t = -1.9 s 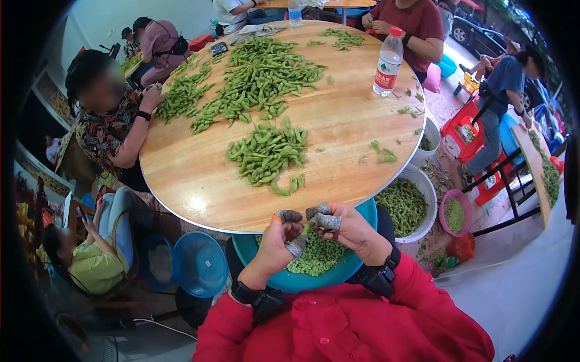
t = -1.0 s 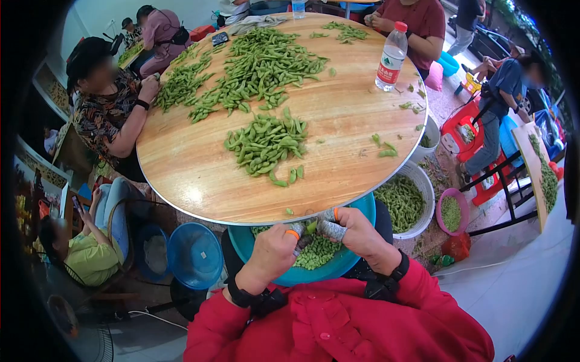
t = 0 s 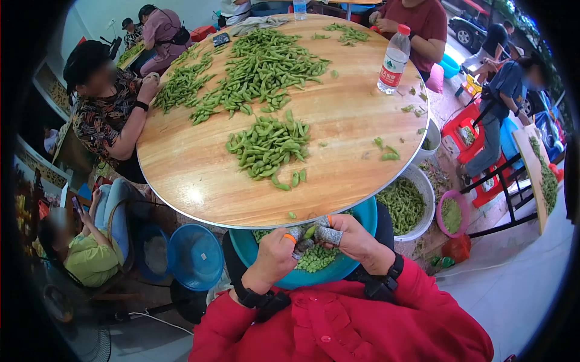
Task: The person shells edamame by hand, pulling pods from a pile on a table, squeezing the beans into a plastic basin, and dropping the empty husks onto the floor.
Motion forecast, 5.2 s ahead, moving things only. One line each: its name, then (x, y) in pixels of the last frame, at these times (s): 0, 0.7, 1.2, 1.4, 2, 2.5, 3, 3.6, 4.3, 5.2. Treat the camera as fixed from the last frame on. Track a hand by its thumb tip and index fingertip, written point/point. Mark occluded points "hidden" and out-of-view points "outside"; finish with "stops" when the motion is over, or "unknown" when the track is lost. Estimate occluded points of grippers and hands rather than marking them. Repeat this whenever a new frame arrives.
green edamame pod: (310, 232) (308, 231) (305, 234) (305, 236) (305, 235) (303, 234) (303, 241) (342, 220) hidden hidden
curved green edamame pod: (279, 185) (279, 185) (279, 185) (279, 185) (279, 185) (279, 185) (279, 185) (279, 185) (281, 182) (312, 234)
left hand: (304, 243)/(300, 232) (303, 236)/(308, 233) (302, 241)/(310, 232) (300, 241)/(310, 232) (298, 241)/(303, 230) (304, 242)/(304, 228) (299, 239)/(304, 232) (290, 234)/(294, 222) (286, 189)/(281, 184) (308, 243)/(304, 221)
right hand: (318, 228)/(311, 236) (315, 234)/(312, 234) (314, 237)/(310, 234) (316, 239)/(311, 236) (314, 239)/(313, 239) (314, 240)/(314, 237) (316, 248)/(319, 244) (354, 224)/(348, 217) (384, 210)/(382, 204) (319, 239)/(308, 232)

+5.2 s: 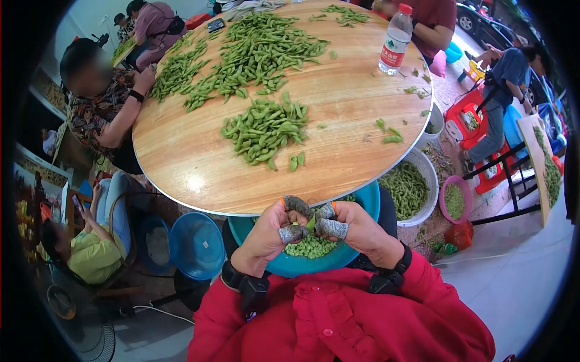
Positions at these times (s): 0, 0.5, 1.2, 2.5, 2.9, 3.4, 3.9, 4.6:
small green edamame pod: (301, 159) (301, 159) (301, 159) (315, 206) (318, 206) (321, 214) (316, 216) (316, 217)
left hand: (307, 232)/(302, 208) (315, 227)/(306, 206) (312, 229)/(313, 229) (307, 208)/(306, 200) (310, 217)/(307, 205) (306, 233)/(313, 227) (312, 224)/(309, 216) (313, 219)/(311, 217)
right hand: (318, 227)/(306, 220) (320, 221)/(313, 220) (322, 230)/(317, 219) (328, 201)/(318, 194) (328, 205)/(321, 201) (333, 217)/(328, 220) (325, 218)/(316, 213) (326, 224)/(317, 218)

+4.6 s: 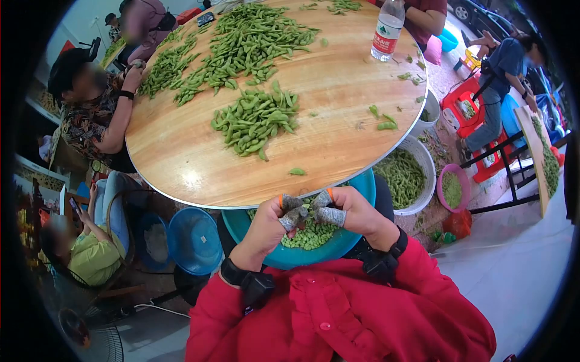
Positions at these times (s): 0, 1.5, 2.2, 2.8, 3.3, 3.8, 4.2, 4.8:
small green edamame pod: (308, 207) (299, 215) (332, 202) hidden hidden hidden hidden hidden
plump green edamame pod: hidden hidden hidden hidden (255, 149) (251, 156) (267, 175) (274, 187)
left hand: (304, 210)/(303, 208) (288, 220)/(294, 207) (291, 228)/(300, 214) (254, 157)/(252, 145) (254, 159)/(250, 146) (250, 170)/(244, 152) (269, 184)/(266, 173) (280, 192)/(278, 182)
right hand: (318, 214)/(308, 208) (308, 213)/(309, 212) (346, 196)/(345, 190) (288, 185)/(288, 182) (376, 210)/(372, 194) unknown

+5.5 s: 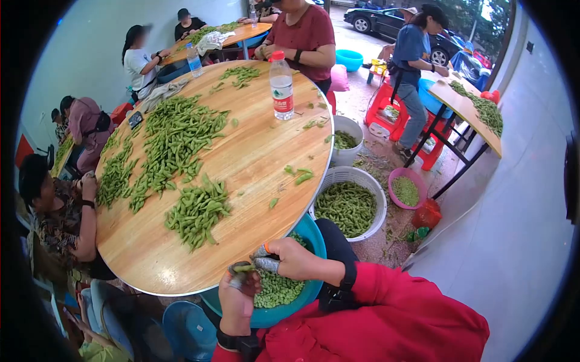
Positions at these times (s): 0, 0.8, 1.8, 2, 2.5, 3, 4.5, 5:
plump green edamame pod: (243, 268) (253, 269) (258, 268) (258, 268) (254, 271) (251, 272) (246, 274) (244, 279)
left hand: (239, 268)/(247, 265) (253, 278)/(252, 267) (255, 288)/(252, 285) (255, 287)/(252, 285) (249, 279)/(255, 279) (253, 283)/(256, 281) (246, 277)/(243, 272) (241, 278)/(241, 271)
right hand: (259, 262)/(258, 259) (260, 264)/(258, 267) (263, 271)/(260, 275) (263, 272)/(261, 275) (259, 273)/(256, 275) (257, 277)/(253, 278) (252, 276)/(249, 273) (252, 278)/(249, 275)

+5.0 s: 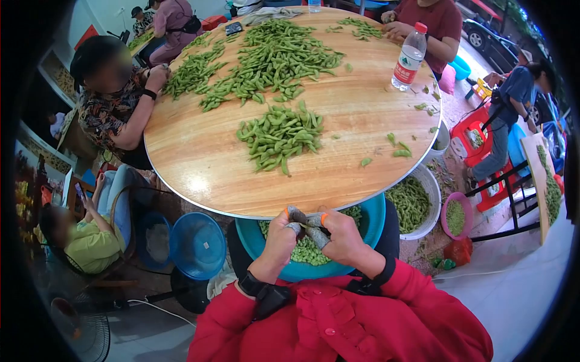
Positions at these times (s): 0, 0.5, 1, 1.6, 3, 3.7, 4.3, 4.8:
left hand: (299, 223)/(304, 216) (288, 175)/(280, 168) (292, 168)/(280, 166) (298, 163)/(282, 162) (315, 227)/(319, 227) (304, 219)/(315, 226) (316, 227)/(314, 216) (320, 232)/(321, 217)
right hand: (315, 228)/(314, 224) (384, 183)/(387, 170) (343, 206)/(342, 194) (343, 211)/(339, 199) (327, 219)/(323, 225) (325, 222)/(322, 222) (326, 230)/(321, 221) (333, 220)/(326, 221)

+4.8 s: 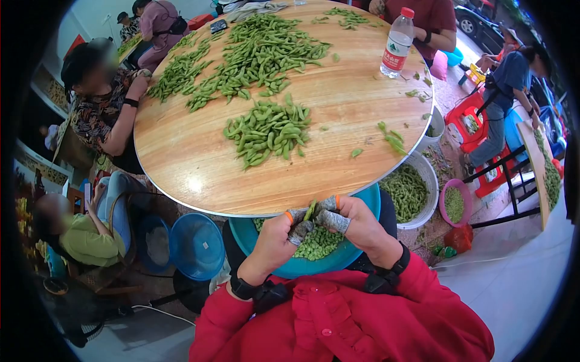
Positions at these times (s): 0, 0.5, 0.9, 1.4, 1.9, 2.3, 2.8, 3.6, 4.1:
green edamame pod: (310, 211) (312, 209) (310, 206) (307, 208) (302, 207) (310, 215) (309, 219) stops
left hand: (310, 228)/(310, 212) (304, 229)/(303, 218) (300, 228)/(299, 220) (310, 225)/(307, 224) (296, 219)/(299, 215) (307, 225)/(302, 217) stops
right hand: (321, 216)/(315, 217) (318, 220)/(315, 221) (317, 217)/(314, 219) (313, 216)/(310, 217) (312, 219)/(308, 215) (316, 215)/(307, 207) (318, 220)/(310, 213) (318, 219)/(310, 213) (321, 218)/(313, 222)

